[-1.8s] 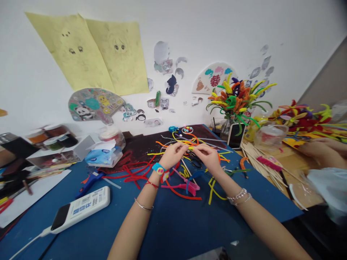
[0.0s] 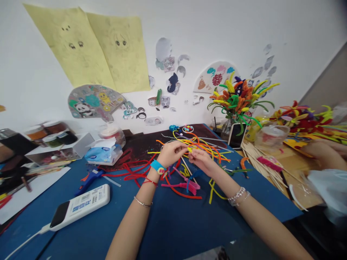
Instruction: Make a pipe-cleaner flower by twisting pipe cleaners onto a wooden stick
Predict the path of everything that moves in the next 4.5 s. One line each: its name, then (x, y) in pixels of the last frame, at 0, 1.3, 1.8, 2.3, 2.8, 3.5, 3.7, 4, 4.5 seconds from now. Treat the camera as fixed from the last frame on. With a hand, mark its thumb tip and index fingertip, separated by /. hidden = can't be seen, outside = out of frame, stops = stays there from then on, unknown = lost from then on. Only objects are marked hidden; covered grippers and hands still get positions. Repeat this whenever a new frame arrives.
short yellow pipe cleaner: (189, 150) (185, 152) (184, 168) (187, 168) (184, 176) (181, 174) (182, 170) (185, 154) (186, 155)
left hand: (187, 150)/(188, 148) (186, 148)/(183, 156) (188, 176)/(180, 177) (190, 161)/(184, 169) (181, 177)/(183, 172) (178, 178)/(182, 174) (180, 175)/(181, 174) (186, 158)/(185, 158) (186, 155)/(187, 155)
right hand: (192, 153)/(192, 156) (187, 156)/(185, 157) (186, 175)/(186, 177) (190, 169)/(189, 172) (194, 166)/(194, 169) (195, 157)/(193, 161) (193, 155)/(191, 158) (189, 158)/(187, 157) (190, 156)/(187, 155)

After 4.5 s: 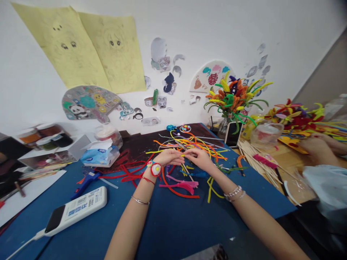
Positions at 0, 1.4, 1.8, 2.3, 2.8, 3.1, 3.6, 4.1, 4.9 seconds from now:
left hand: (182, 155)/(184, 155) (180, 151)/(178, 161) (182, 158)/(179, 162) (183, 159)/(179, 161) (182, 154)/(182, 155) (181, 149)/(180, 158) (182, 157)/(180, 160) (183, 153)/(183, 154) (184, 151)/(183, 154)

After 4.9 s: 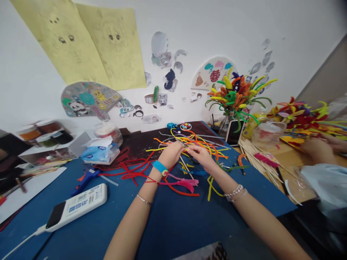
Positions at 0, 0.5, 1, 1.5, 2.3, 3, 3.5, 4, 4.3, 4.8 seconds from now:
short yellow pipe cleaner: (185, 147) (186, 149) (187, 151) (187, 150) (185, 149) (185, 149) (186, 148) (183, 151) (182, 149) (184, 156)
right hand: (188, 150)/(186, 152) (187, 154)/(185, 155) (190, 152)/(189, 154) (189, 152)/(189, 154) (187, 154)/(184, 153) (187, 154)/(185, 156) (186, 152)/(183, 153) (188, 153)/(185, 159) (188, 153)/(188, 159) (186, 154)/(181, 159)

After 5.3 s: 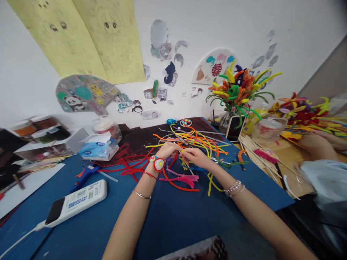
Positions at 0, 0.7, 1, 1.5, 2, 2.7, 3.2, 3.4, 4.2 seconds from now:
left hand: (182, 150)/(182, 152) (182, 145)/(179, 149) (183, 147)/(180, 151) (177, 142)/(176, 145) (181, 155)/(177, 159) (184, 149)/(179, 157) (184, 148)/(177, 154) (183, 148)/(175, 154) (182, 146)/(179, 152)

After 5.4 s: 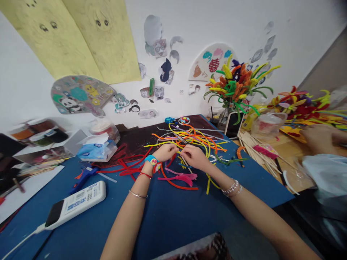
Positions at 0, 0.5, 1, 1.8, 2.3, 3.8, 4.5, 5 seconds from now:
left hand: (179, 149)/(177, 155) (181, 152)/(180, 154) (179, 149)/(180, 146) (179, 151)/(182, 148) (183, 151)/(182, 150) (182, 149)/(177, 154) (178, 146)/(174, 151) (178, 143)/(179, 146)

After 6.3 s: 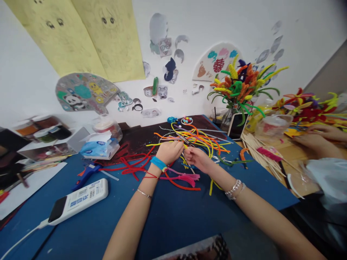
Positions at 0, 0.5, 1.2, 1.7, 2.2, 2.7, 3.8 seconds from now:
left hand: (182, 148)/(179, 148) (182, 149)/(179, 150) (185, 145)/(181, 149) (184, 141)/(177, 148) (186, 144)/(183, 152) (183, 150)/(183, 154) (179, 151)/(181, 151)

